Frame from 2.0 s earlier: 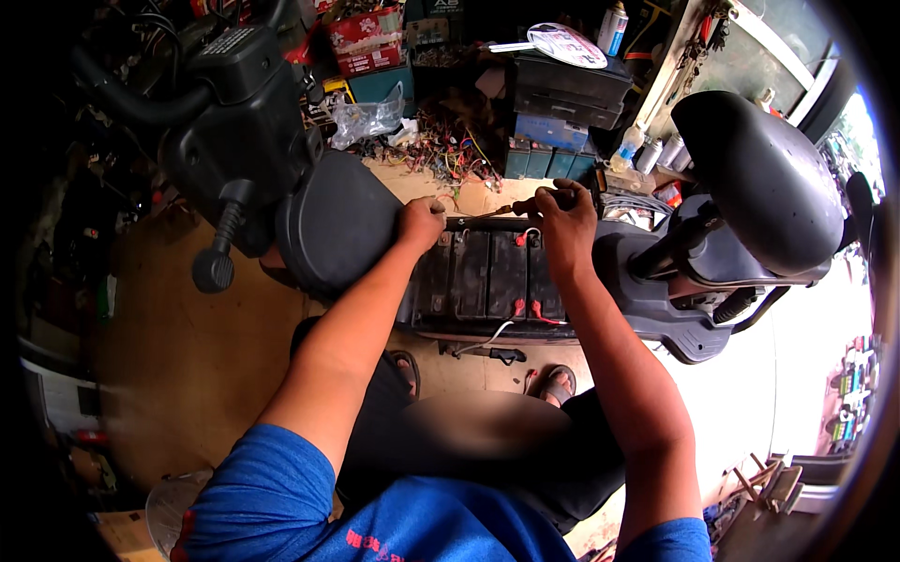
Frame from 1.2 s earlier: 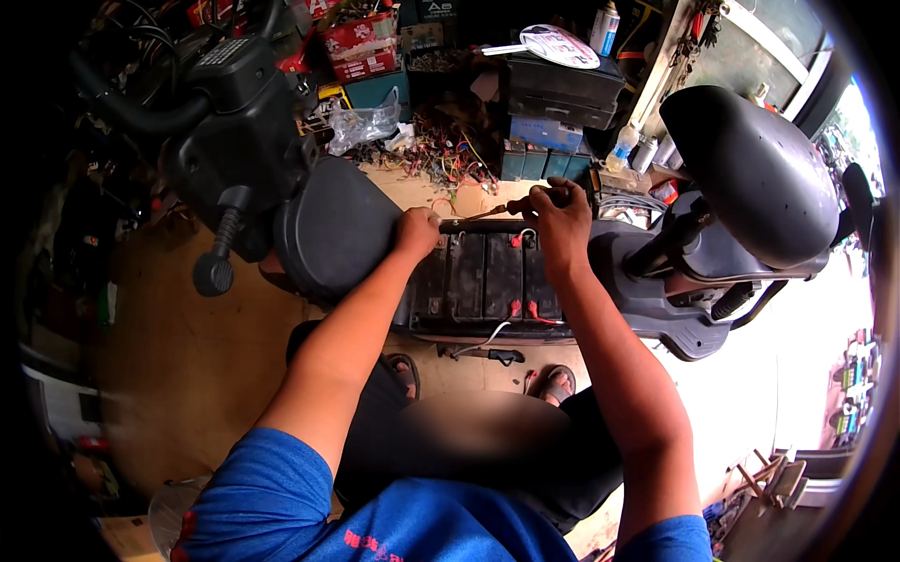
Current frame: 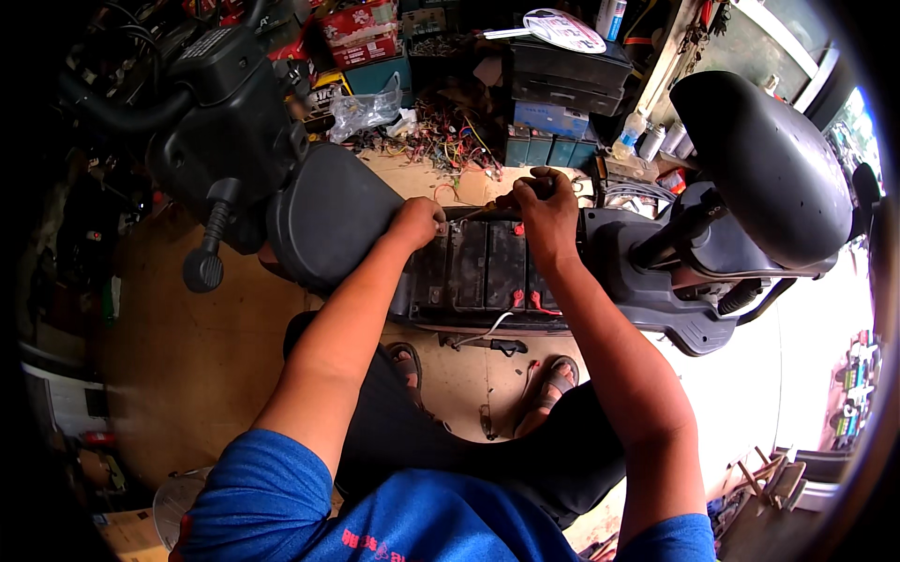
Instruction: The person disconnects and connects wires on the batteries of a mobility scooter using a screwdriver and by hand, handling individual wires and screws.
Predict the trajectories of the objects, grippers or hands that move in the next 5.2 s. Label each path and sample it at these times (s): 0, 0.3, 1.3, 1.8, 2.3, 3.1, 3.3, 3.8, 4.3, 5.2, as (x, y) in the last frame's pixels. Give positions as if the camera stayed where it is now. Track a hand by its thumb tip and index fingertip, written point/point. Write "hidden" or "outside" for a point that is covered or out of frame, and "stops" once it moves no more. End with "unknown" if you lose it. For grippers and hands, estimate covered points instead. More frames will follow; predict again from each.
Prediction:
red-handled screwdriver with yellow band: (501, 204) (500, 203) (474, 203) hidden hidden hidden hidden hidden hidden hidden
left hand: (436, 225)/(440, 225) (434, 228)/(438, 224) (433, 227)/(441, 223) (446, 208)/(446, 200) (435, 212)/(439, 208) (443, 217)/(438, 215) (451, 219)/(442, 221) (443, 212)/(439, 216) (439, 203)/(440, 192) (426, 233)/(433, 219)
right hand: (521, 185)/(529, 176) (516, 184)/(526, 175) (481, 187)/(492, 171) (418, 196)/(403, 155) (412, 189)/(394, 146) (410, 185)/(406, 143) (415, 182)/(416, 143) (414, 186)/(416, 160) (409, 187)/(398, 164) (415, 193)/(389, 165)

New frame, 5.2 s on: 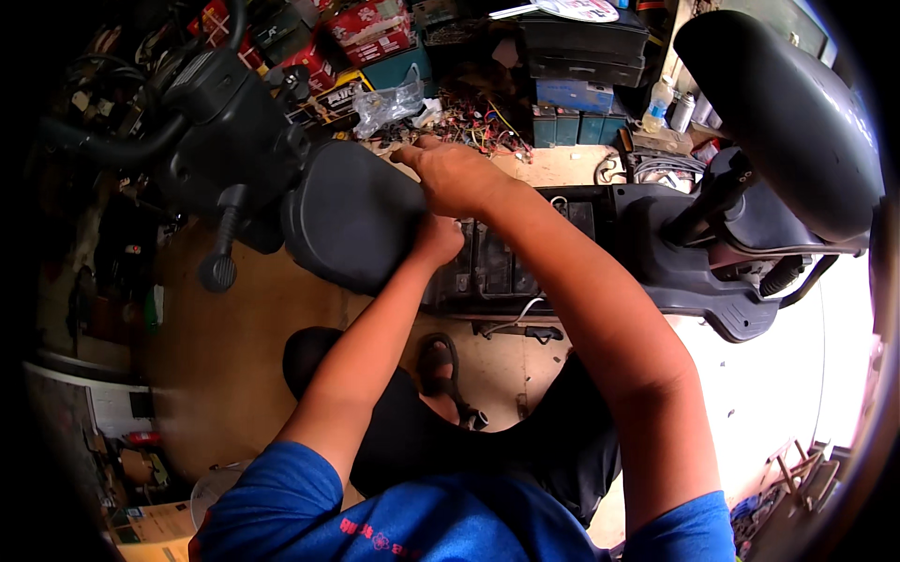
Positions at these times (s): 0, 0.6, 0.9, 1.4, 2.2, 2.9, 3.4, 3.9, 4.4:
left hand: (452, 221)/(458, 206) (455, 218)/(464, 197) (456, 218)/(462, 198) (470, 208)/(476, 187) (467, 208)/(470, 206) (463, 204)/(464, 208) (466, 205)/(466, 203) (464, 208)/(463, 211) (466, 208)/(465, 202)
right hand: (429, 182)/(400, 155) (420, 181)/(409, 140) (416, 185)/(404, 143) (408, 187)/(400, 142) (414, 168)/(408, 128) (418, 177)/(410, 133) (395, 172)/(404, 148) (430, 175)/(442, 151) (407, 170)/(400, 153)

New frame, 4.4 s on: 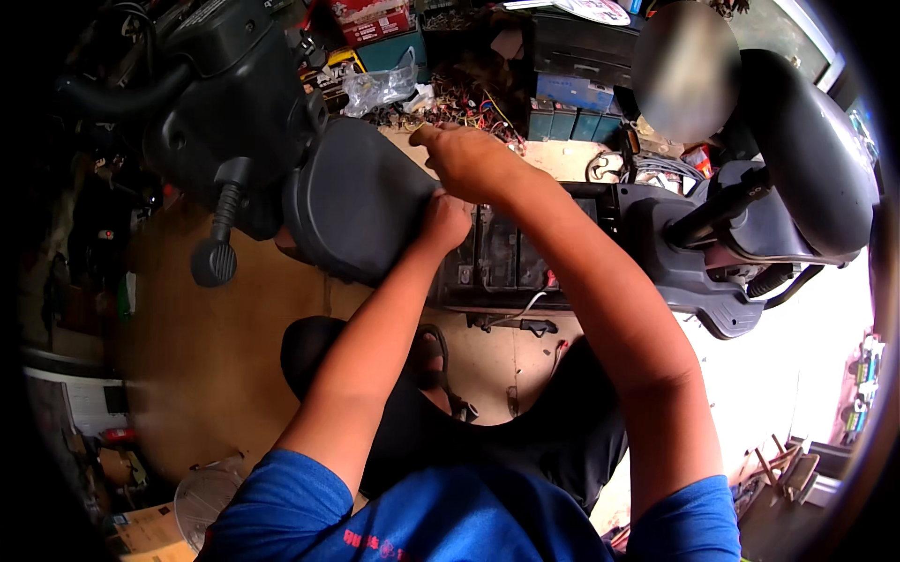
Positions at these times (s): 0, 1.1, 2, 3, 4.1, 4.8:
white battery wire: (522, 312) (522, 312) (522, 312) (522, 312) hidden (506, 290)
left hand: (470, 198)/(469, 192) (480, 143)/(472, 134) (531, 378)/(532, 371) (515, 385)/(515, 384) (504, 343)/(516, 337) (499, 268)/(506, 289)
right hand: (424, 155)/(416, 136) (442, 148)/(448, 122) (725, 185)/(720, 166) (575, 302)/(572, 295) (525, 307)/(523, 302) (525, 298)/(521, 292)

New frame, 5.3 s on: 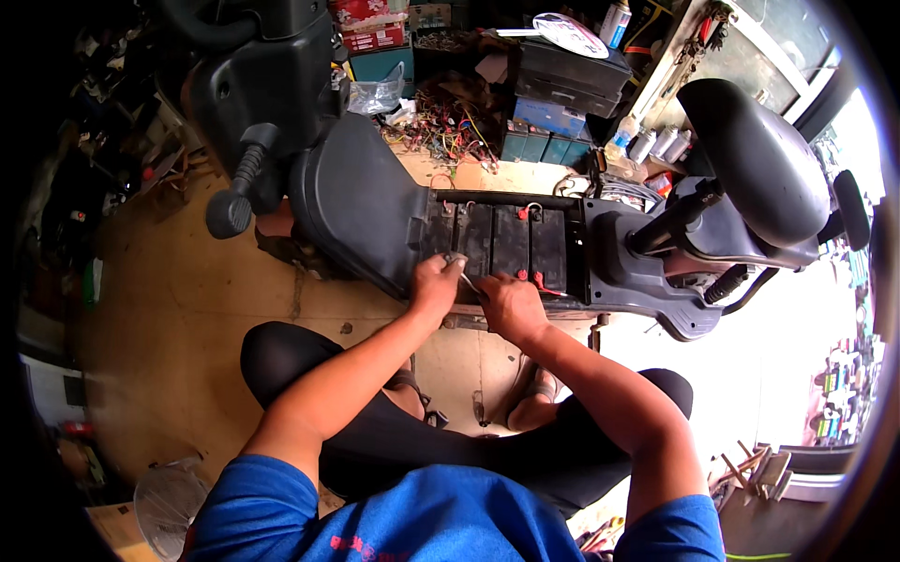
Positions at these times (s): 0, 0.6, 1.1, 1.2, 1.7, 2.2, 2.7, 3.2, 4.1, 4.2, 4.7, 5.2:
red-handled screwdriver with yellow band: hidden (558, 282) (534, 226) (526, 231) (515, 228) (517, 230) (503, 236) (521, 212) (532, 231) (521, 243) (494, 258) (484, 277)
left hand: (460, 261)/(465, 264) (452, 287)/(459, 279) (459, 290)/(464, 290) (443, 259)/(455, 253) (421, 220)/(433, 219) (426, 223)/(434, 222) (422, 223)/(433, 222) (415, 192)/(438, 200) (447, 266)/(448, 267) (446, 262)/(447, 261) (444, 262)/(450, 265) (448, 282)/(452, 286)
right hand: (485, 296)/(482, 289) (585, 209)/(581, 227) (609, 191)/(589, 211) (601, 196)/(586, 213) (590, 201)/(576, 214) (592, 204)/(578, 216) (551, 252)/(558, 239) (592, 214)/(584, 206) (590, 228)/(590, 218) (574, 239)/(578, 228) (526, 260)/(537, 249) (508, 296)/(504, 281)

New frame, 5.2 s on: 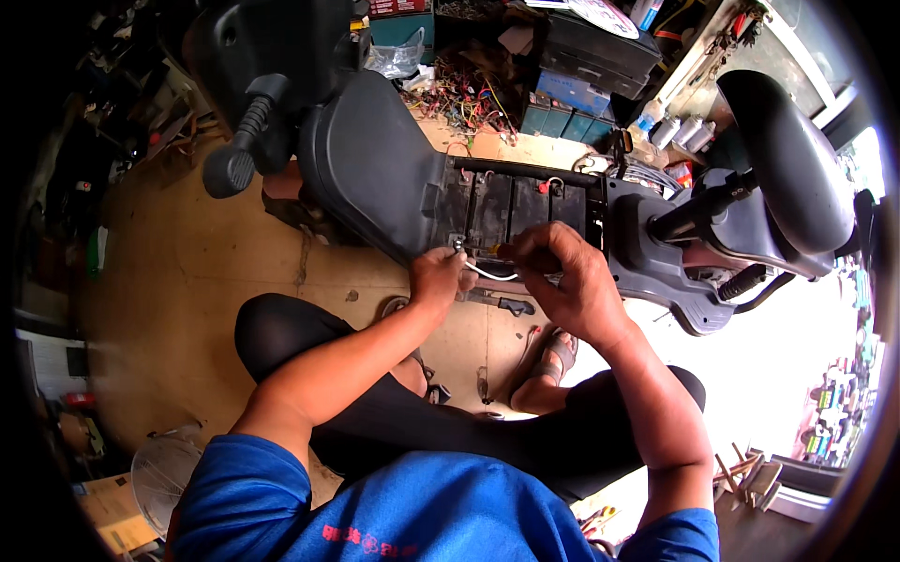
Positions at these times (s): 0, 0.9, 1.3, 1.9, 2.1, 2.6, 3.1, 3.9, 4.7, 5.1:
red-handled screwdriver with yellow band: (506, 251) (488, 246) (486, 243) (485, 239) (485, 239) (482, 237) (476, 221) (459, 196) (438, 197) (443, 200)
left hand: (464, 254)/(468, 258) (463, 251)/(461, 253) (464, 249)/(463, 255) (459, 251)/(462, 257) (458, 251)/(462, 260) (458, 250)/(462, 262) (461, 249)/(463, 256) (457, 250)/(458, 253) (450, 237)/(443, 235) (454, 221)/(448, 222)
right hand: (530, 273)/(528, 257) (504, 261)/(502, 248) (499, 256)/(498, 242) (499, 249)/(495, 237) (497, 247)/(494, 236) (492, 245)/(489, 229) (480, 225)/(483, 209) (454, 197)/(449, 167) (444, 209)/(442, 180) (446, 192)/(440, 155)

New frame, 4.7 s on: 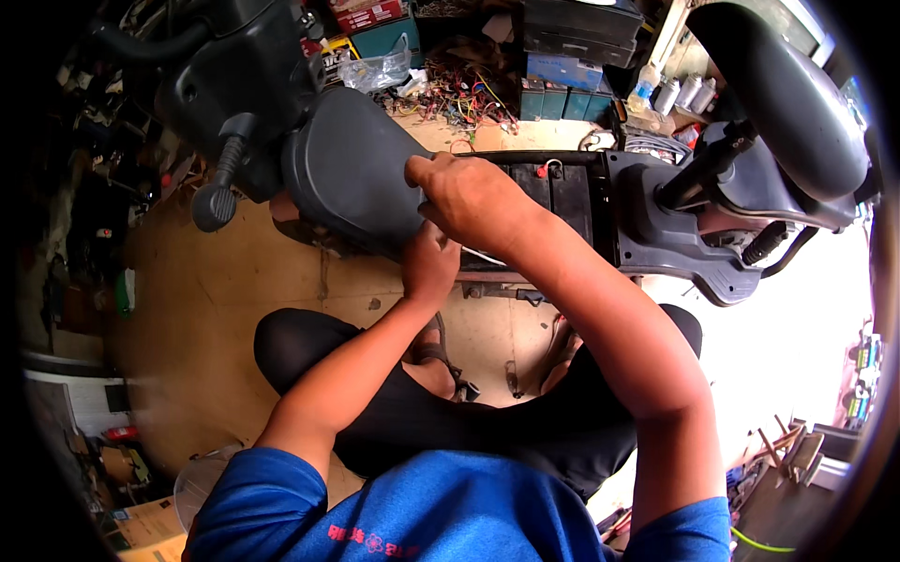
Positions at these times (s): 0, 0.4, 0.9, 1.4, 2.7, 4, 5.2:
left hand: (454, 234)/(448, 233) (456, 218)/(451, 220) (457, 221)/(454, 220) (458, 223)/(456, 224) (462, 221)/(458, 214) (458, 218)/(454, 206) (502, 243)/(500, 220)
right hand: (434, 207)/(428, 179) (433, 191)/(421, 156) (436, 196)/(429, 165) (434, 206)/(437, 171) (429, 207)/(417, 165) (430, 207)/(411, 179) (430, 213)/(406, 189)

